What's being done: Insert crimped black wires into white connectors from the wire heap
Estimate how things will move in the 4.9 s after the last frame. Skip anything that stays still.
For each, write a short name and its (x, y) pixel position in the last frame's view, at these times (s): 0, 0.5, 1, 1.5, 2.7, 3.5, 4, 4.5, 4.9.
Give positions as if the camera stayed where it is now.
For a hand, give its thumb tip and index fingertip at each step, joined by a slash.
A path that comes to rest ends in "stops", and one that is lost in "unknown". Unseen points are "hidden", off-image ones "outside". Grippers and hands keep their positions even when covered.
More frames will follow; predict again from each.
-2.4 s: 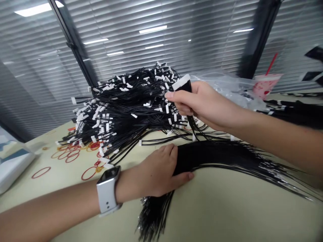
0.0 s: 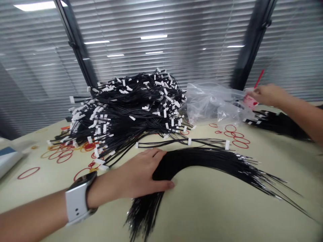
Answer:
black wire harness with white connectors: (182, 141) (170, 142) (176, 143) (169, 145) (169, 145) (171, 144) (171, 139) (166, 142) (166, 143)
left hand: (173, 184)/(170, 153) (150, 151)/(150, 141) (142, 148)/(144, 153) (142, 153)/(141, 155) (141, 159)/(141, 152) (142, 158)/(142, 154) (144, 159)/(143, 154) (141, 158)/(141, 154) (140, 159)/(141, 153)
right hand: (243, 94)/(254, 100) (182, 141)/(184, 143) (191, 124)/(189, 128) (157, 191)/(158, 188) (160, 183)/(158, 188) (156, 164)/(155, 166) (153, 156)/(155, 157) (154, 154)/(157, 159) (154, 155)/(156, 159)

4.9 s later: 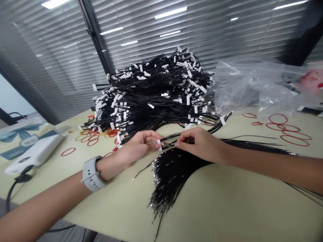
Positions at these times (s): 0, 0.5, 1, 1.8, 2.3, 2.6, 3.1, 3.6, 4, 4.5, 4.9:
black wire harness with white connectors: (194, 131) (194, 132) (196, 133) (196, 134) (197, 134) (196, 133) (196, 133) (198, 136) (198, 136) stops
left hand: (162, 146)/(162, 141) (165, 146)/(164, 143) (167, 149)/(167, 144) (167, 150)/(167, 145) (166, 147)/(167, 142) (165, 146)/(166, 140) (165, 145)/(165, 138) (168, 146)/(169, 141) (168, 148)/(169, 142) stops
right hand: (177, 144)/(178, 148) (177, 145)/(179, 149) (176, 145)/(178, 149) (175, 148)/(176, 153) (174, 146)/(178, 150) (174, 149)/(174, 146) (182, 138)/(177, 141) (179, 143)/(174, 140) (180, 144)/(178, 134) stops

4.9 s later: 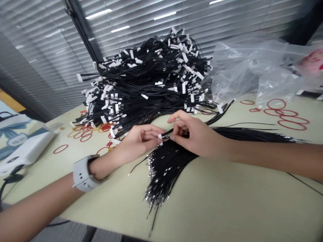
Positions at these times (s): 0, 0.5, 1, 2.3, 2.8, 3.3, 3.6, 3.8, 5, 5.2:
left hand: (163, 141)/(165, 135) (163, 142)/(165, 136) (164, 142)/(166, 137) (162, 138)/(162, 133) (160, 136)/(161, 129) (163, 139)/(164, 132) stops
right hand: (174, 137)/(170, 125) (175, 138)/(169, 128) (174, 136)/(169, 127) (176, 136)/(169, 138) (173, 138)/(166, 143) (176, 139)/(170, 130) (176, 139)/(170, 128) (175, 140)/(170, 129) (172, 140)/(171, 129) (173, 138)/(173, 127)

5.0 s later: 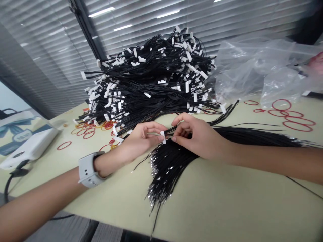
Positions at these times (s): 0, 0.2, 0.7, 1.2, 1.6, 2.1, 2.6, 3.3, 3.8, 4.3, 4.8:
right hand: (174, 138)/(174, 127) (176, 137)/(176, 126) (175, 138)/(175, 126) (175, 140)/(170, 136) (176, 132)/(173, 132) (186, 147)/(188, 153) (175, 141)/(174, 142) (177, 135)/(177, 141) (178, 136)/(176, 140) (178, 138)/(176, 143) (177, 138)/(177, 144)

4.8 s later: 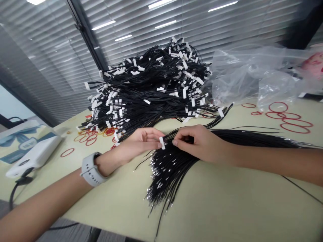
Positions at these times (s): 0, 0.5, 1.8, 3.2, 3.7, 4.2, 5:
black wire harness with white connectors: hidden hidden hidden hidden hidden (197, 118) (196, 127)
left hand: (164, 145)/(166, 138) (164, 146)/(167, 140) (166, 149)/(168, 142) (223, 150)/(206, 129) (227, 153)/(209, 129) (188, 139)/(187, 127) (161, 144)/(161, 143)

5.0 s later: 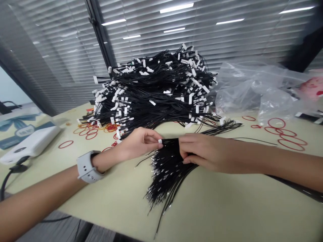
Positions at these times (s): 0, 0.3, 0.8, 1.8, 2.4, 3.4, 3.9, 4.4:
left hand: (164, 146)/(164, 144) (165, 144)/(165, 144) (164, 143)/(165, 143) (164, 145)/(166, 145) (166, 147)/(167, 148) (167, 147)/(168, 148) (165, 148)/(168, 147) (167, 152)/(168, 149)
right hand: (185, 158)/(190, 163) (182, 143)/(175, 144) (175, 141)/(174, 145) (177, 145)/(179, 151) (176, 145)/(179, 152) (176, 145)/(180, 150) (175, 145)/(178, 150) (173, 146)/(176, 151)

